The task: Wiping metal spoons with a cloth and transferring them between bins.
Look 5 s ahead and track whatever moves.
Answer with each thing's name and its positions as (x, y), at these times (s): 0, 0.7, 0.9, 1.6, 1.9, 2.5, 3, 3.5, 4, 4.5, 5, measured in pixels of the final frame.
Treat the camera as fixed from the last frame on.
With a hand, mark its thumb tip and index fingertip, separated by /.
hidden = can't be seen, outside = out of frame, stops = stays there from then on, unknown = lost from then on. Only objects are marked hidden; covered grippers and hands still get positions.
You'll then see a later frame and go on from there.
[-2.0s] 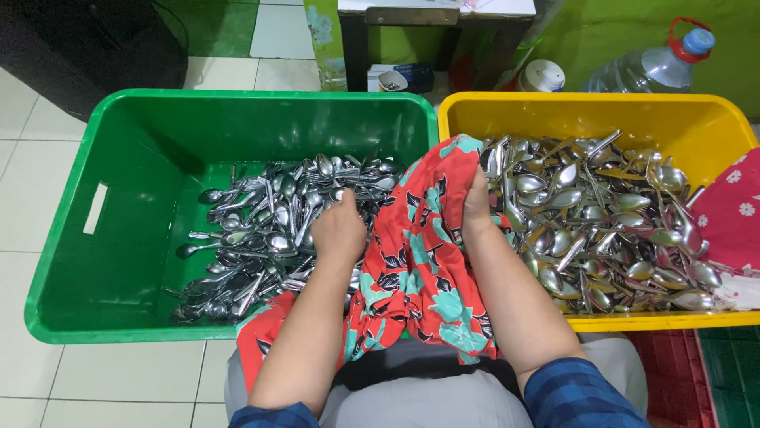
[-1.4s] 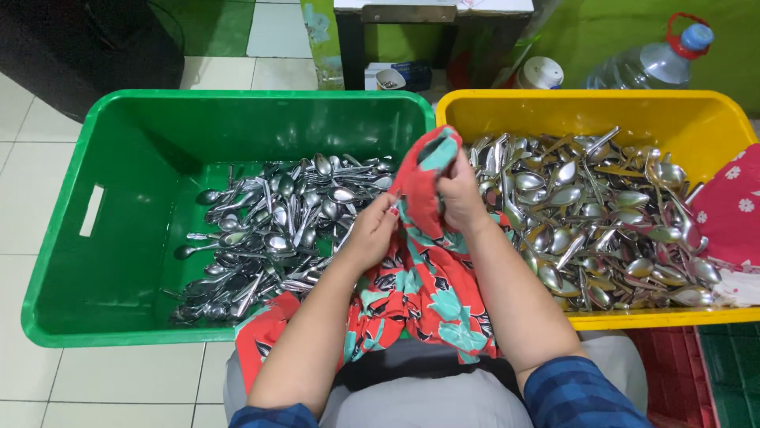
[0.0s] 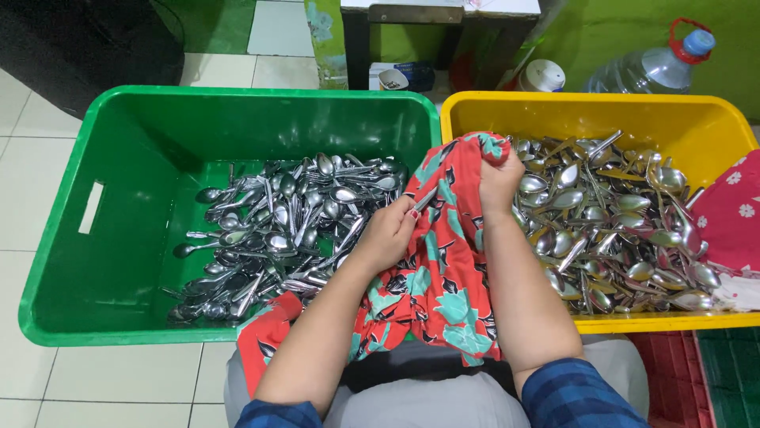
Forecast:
metal spoon: (432, 194) (427, 173) (423, 170) (444, 163) (449, 161) (413, 141) (423, 140) (447, 168) (457, 166) (446, 149) (449, 135)
left hand: (413, 215)/(421, 218) (407, 211)/(414, 214) (400, 209)/(410, 212) (401, 205)/(412, 204) (409, 206)/(412, 205) (409, 214)/(405, 210) (412, 215)/(416, 214) (399, 211)/(403, 213) (416, 211)/(417, 211) (405, 200)/(402, 205) (408, 199)/(400, 179)
right hand: (463, 145)/(476, 141) (452, 165)/(447, 164) (429, 169)/(428, 162) (452, 154)/(447, 157) (462, 149)/(456, 154) (428, 176)/(433, 162) (434, 177)/(439, 166) (465, 158)/(462, 160) (471, 151)/(470, 154) (427, 186)/(430, 173) (418, 180)/(420, 171)

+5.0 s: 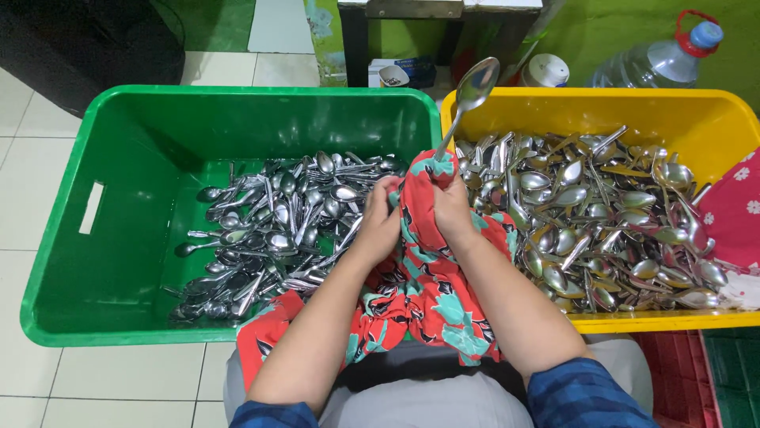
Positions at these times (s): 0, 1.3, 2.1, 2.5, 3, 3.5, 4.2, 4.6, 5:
red floral cloth: (427, 264) (417, 255) (414, 250) (415, 251) (413, 251) (416, 254) (429, 258) (427, 258) (437, 254)
metal spoon: hidden hidden hidden hidden (355, 170) (399, 162) (429, 187) (428, 184) (440, 182)
left hand: (408, 196)/(401, 176) (338, 205)/(316, 195) (340, 221)/(312, 207) (320, 232)/(312, 228) (353, 181)/(358, 163) (391, 180)/(399, 165) (413, 203)/(411, 218) (409, 203)/(408, 217) (416, 203)/(415, 218)
right hand: (419, 177)/(421, 168) (462, 162)/(461, 152) (453, 157)/(451, 146) (454, 155)/(453, 146) (452, 154)/(450, 147) (439, 159)/(444, 146) (447, 155)/(444, 153) (435, 156)/(448, 146) (474, 143)/(480, 144)

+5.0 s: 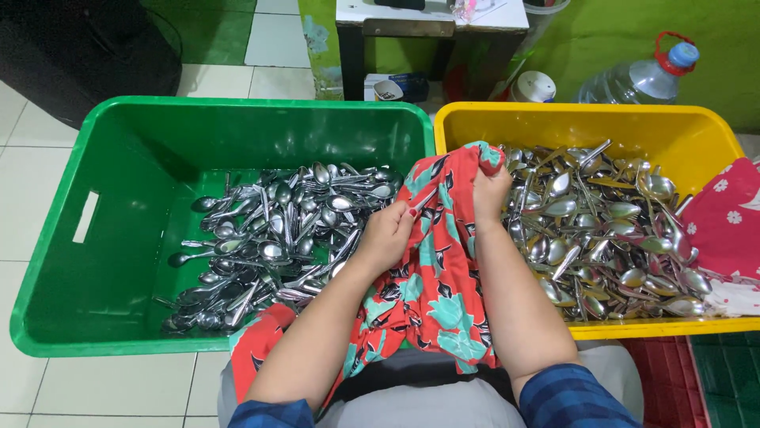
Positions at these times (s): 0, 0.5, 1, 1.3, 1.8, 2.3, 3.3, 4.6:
red floral cloth: (432, 264) (426, 268) (425, 273) (424, 265) (427, 265) (419, 270) (417, 264) (418, 264)
metal spoon: (435, 193) (425, 182) (430, 174) (445, 171) (450, 169) (441, 144) (501, 125) hidden
left hand: (412, 213)/(411, 228) (404, 208)/(404, 221) (403, 204)/(405, 219) (406, 213)/(410, 208) (409, 211)/(406, 205) (408, 204)/(397, 210) (367, 181)/(366, 191) (369, 235)/(353, 225)
right hand: (467, 156)/(473, 156) (441, 171)/(439, 170) (422, 179)/(424, 173) (453, 160)/(452, 161) (463, 157)/(460, 162) (416, 197)/(420, 184) (479, 160)/(475, 160) (462, 165)/(456, 168)

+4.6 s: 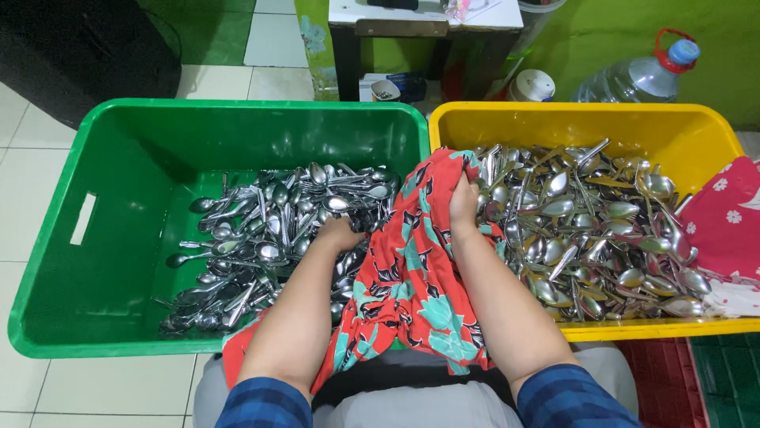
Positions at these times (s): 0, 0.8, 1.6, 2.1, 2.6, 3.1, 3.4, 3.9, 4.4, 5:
red floral cloth: (413, 264) (411, 265) (412, 265) (413, 264) (410, 265) (408, 272) (416, 267) (417, 266) (423, 265) (431, 262)
metal spoon: hidden hidden hidden (348, 208) (365, 178) (398, 180) (417, 192) (423, 190) (428, 189) (433, 191)
left hand: (366, 235)/(349, 226) (350, 232)/(328, 211) (334, 213)/(330, 219) (341, 197)/(340, 200) (369, 188)/(367, 179) (398, 193)/(395, 182) (399, 208)/(406, 195) (407, 208)/(409, 216) (411, 207)/(411, 214) (414, 211)/(416, 220)
right hand: (457, 165)/(451, 168) (463, 166)/(445, 173) (454, 165)/(442, 166) (457, 161)/(447, 165) (448, 169)/(442, 162) (401, 201)/(405, 164) (439, 170)/(437, 161) (427, 173)/(434, 163) (441, 167)/(437, 168) (456, 158)/(461, 158)

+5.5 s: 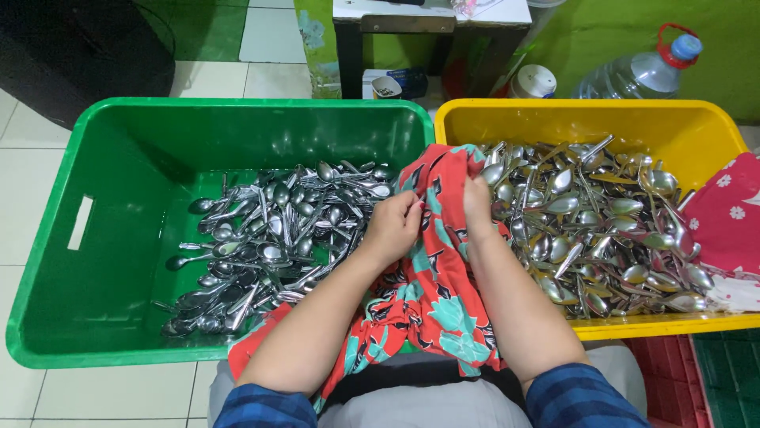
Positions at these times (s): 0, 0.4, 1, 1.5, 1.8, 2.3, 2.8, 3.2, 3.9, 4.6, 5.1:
red floral cloth: (432, 264) (428, 269) (433, 262) (426, 260) (421, 268) (423, 266) (418, 263) stops
metal spoon: (437, 185) (426, 176) (458, 175) (462, 167) (450, 146) (472, 147) hidden hidden hidden hidden hidden
left hand: (420, 204)/(420, 213) (412, 203)/(413, 210) (421, 218)/(431, 203) (417, 203)/(415, 201) (413, 197)/(404, 196) (413, 192)/(401, 192) (384, 201)/(374, 194) (369, 227)/(350, 205) (355, 219)/(329, 208) (363, 230)/(351, 228) (348, 205)/(359, 199)
right hand: (459, 163)/(452, 168) (424, 175)/(424, 174) (480, 161)/(473, 168) (454, 164)/(456, 167) (420, 185)/(421, 176) (434, 172)/(432, 167) (465, 169)/(453, 170) (464, 170)/(451, 170) (460, 167)/(446, 170) stops

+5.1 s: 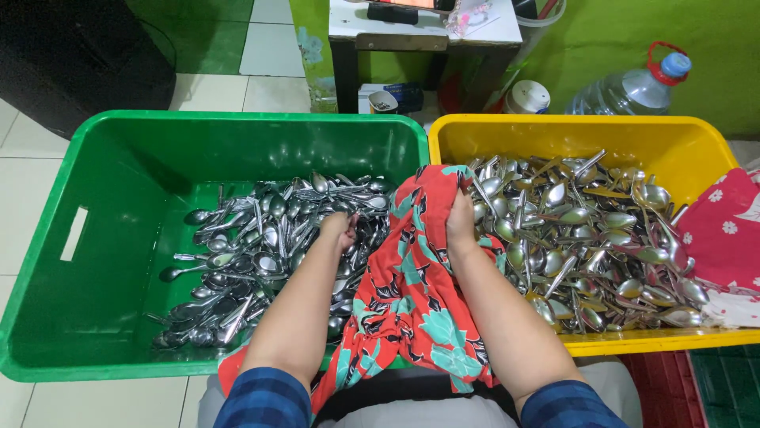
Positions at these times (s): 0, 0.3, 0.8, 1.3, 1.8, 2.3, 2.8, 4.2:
red floral cloth: (408, 279) (408, 281) (416, 273) (419, 280) (424, 282) (422, 282) (431, 272) (419, 282)
metal spoon: (350, 224) (334, 196) (373, 201) (402, 208) (410, 207) (414, 207) (413, 209) (408, 201)
left hand: (344, 218)/(354, 212) (351, 203)/(307, 197) (374, 215)/(380, 200) (395, 231)/(405, 231) (401, 233)/(409, 230) (399, 230)/(411, 228) (402, 228)/(414, 226) (398, 228)/(404, 230)
right hand: (452, 179)/(439, 182) (450, 180)/(439, 185) (449, 183)/(439, 183) (406, 190)/(410, 184) (422, 184)/(423, 192) (417, 187)/(421, 183) (475, 168)/(477, 169) (416, 193)/(414, 192)

